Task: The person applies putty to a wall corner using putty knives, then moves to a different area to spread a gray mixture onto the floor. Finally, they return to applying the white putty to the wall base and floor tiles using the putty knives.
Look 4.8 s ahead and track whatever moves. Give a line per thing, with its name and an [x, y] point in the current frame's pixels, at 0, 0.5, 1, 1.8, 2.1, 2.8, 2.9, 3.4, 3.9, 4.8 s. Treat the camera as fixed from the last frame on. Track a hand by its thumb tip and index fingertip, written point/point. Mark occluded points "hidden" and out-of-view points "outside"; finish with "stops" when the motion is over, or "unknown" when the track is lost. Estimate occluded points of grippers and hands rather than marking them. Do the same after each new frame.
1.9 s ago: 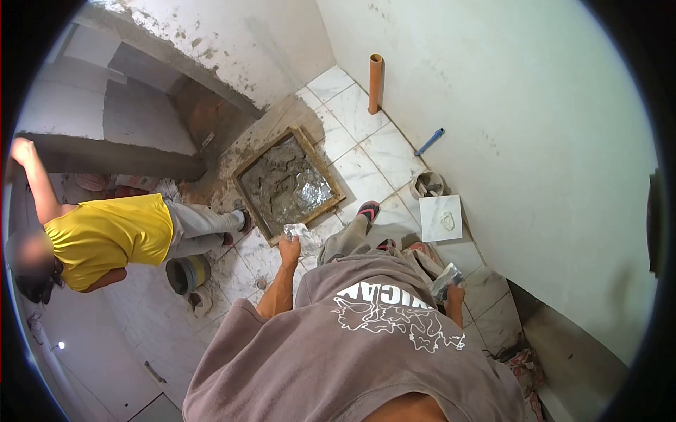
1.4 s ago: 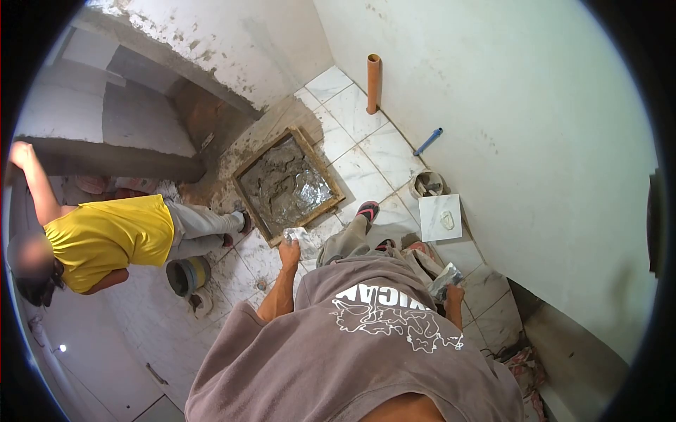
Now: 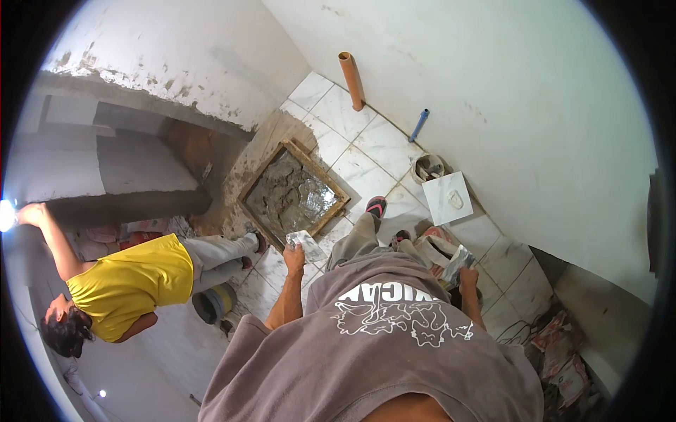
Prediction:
putty-covered wide metal scraper: [304, 246] [304, 250] [304, 251] [368, 224] [395, 219] [400, 221] [401, 221] [417, 215] [430, 204] [429, 204]
dark steel putty scraper: [457, 264] [455, 267] [455, 273] [461, 241] [455, 209] [452, 204] [451, 207] stops
left hand: [299, 243]/[297, 245] [299, 247]/[299, 249] [299, 248]/[299, 250] [364, 219]/[360, 219] [394, 213]/[390, 214] [399, 218]/[396, 220] [401, 218]/[398, 219] [414, 208]/[414, 211] [426, 198]/[430, 200] [425, 199]/[429, 200]
right hand: [461, 267]/[462, 265] [459, 272]/[460, 265] [459, 279]/[459, 274] [458, 246]/[460, 237] [451, 219]/[456, 208] [449, 212]/[452, 204] stops

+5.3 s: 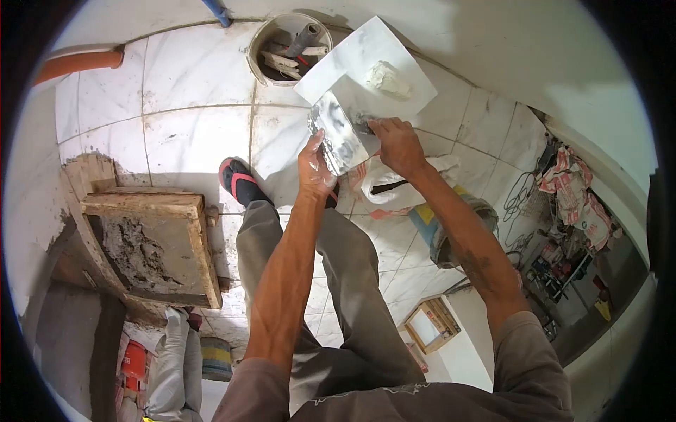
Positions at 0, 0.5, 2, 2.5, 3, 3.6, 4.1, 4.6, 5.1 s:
putty-covered wide metal scraper: [338, 133] [294, 192] hidden hidden hidden hidden hidden hidden hidden
dark steel putty scraper: [372, 122] [440, 157] hidden hidden hidden hidden hidden hidden hidden
left hand: [321, 131]/[332, 122] [277, 189]/[290, 170] unknown
right hand: [381, 141]/[373, 123] [463, 188]/[455, 173] unknown

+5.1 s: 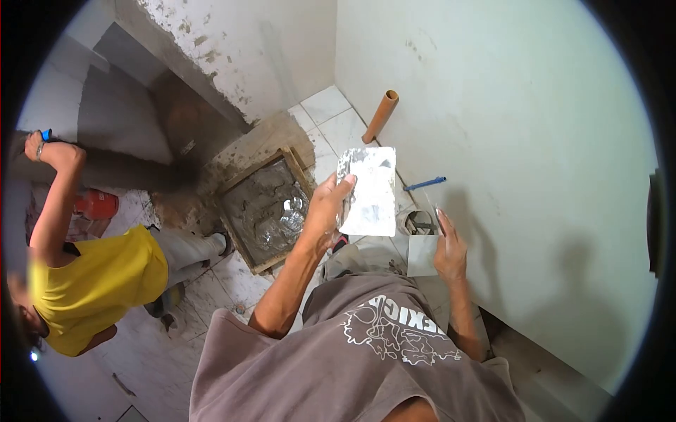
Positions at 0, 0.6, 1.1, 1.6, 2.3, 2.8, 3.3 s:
putty-covered wide metal scraper: [367, 191] [362, 190] [354, 190] [353, 190] [348, 189] [348, 190] [343, 187]
dark steel putty scraper: [434, 214] [434, 217] [431, 214] [427, 212] [416, 207] [397, 192] [388, 166]
left hand: [352, 176]/[360, 172] [350, 178]/[356, 172] [342, 178]/[348, 173] [340, 179]/[346, 174] [335, 180]/[339, 174] [338, 178]/[341, 172] [331, 178]/[332, 171]
right hand: [445, 235]/[441, 212] [441, 237]/[441, 216] [437, 232]/[437, 213] [435, 231]/[434, 212] [430, 227]/[423, 207] [418, 203]/[399, 194] [412, 176]/[395, 165]

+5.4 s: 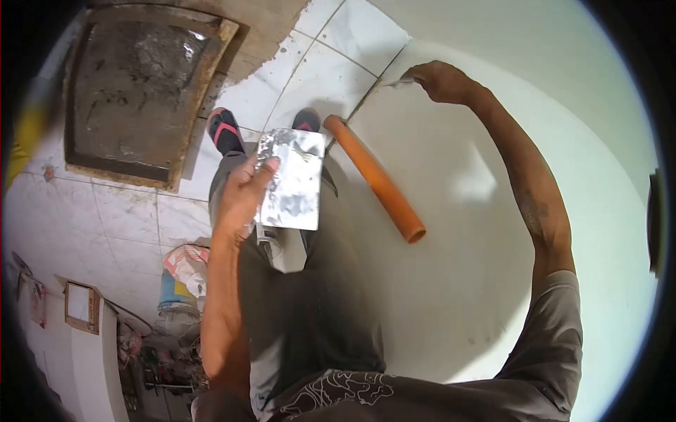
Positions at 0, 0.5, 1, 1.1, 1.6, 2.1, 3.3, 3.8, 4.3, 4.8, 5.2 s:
putty-covered wide metal scraper: [289, 179] [60, 330] [298, 67] [298, 68] [295, 62] [287, 65] stops
dark steel putty scraper: [401, 82] outside [367, 42] [365, 43] [361, 47] [352, 45] [348, 43] stops
left hand: [276, 161]/[283, 154] [48, 333]/[55, 317] [293, 64]/[287, 69] [293, 64]/[289, 70] [291, 58]/[284, 63] [283, 60]/[276, 70] [278, 58]/[271, 63] [281, 60]/[275, 63] stops
right hand: [424, 83]/[408, 79] [377, 14]/[361, 13] [370, 48]/[364, 49] [368, 49]/[361, 50] [363, 53]/[359, 53] [358, 47]/[352, 51] [350, 47]/[346, 49] [348, 53]/[345, 55] [347, 42]/[342, 45] [353, 42]/[346, 45] [348, 48]/[343, 50]

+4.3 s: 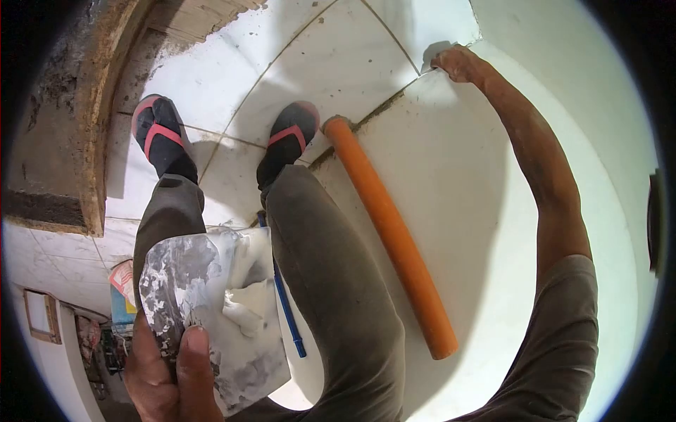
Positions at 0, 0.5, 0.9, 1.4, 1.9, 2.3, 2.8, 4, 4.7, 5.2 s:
putty-covered wide metal scraper: [215, 314] [214, 305] [222, 294] [221, 291] [225, 280] [224, 274] [224, 268] [201, 252] [208, 245] [209, 262]
dark steel putty scraper: [438, 63] [448, 69] [438, 64] [459, 57] [454, 69] [452, 50] [437, 60] [359, 111] [262, 333] [412, 144]
left hand: [191, 331]/[180, 292] [191, 321]/[180, 289] [202, 312]/[187, 279] [195, 306]/[184, 274] [202, 295]/[185, 265] [204, 280]/[181, 253] [202, 277]/[179, 251] [165, 244]/[169, 222] [171, 234]/[202, 203] [140, 243]/[163, 197]
right hand: [448, 66]/[435, 64] [460, 75]/[444, 72] [442, 72]/[432, 70] [464, 66]/[453, 63] [457, 78]/[446, 75] [460, 57]/[457, 57] [435, 55]/[430, 53] [373, 119]/[375, 116] [324, 349]/[244, 372] [432, 164]/[421, 141]

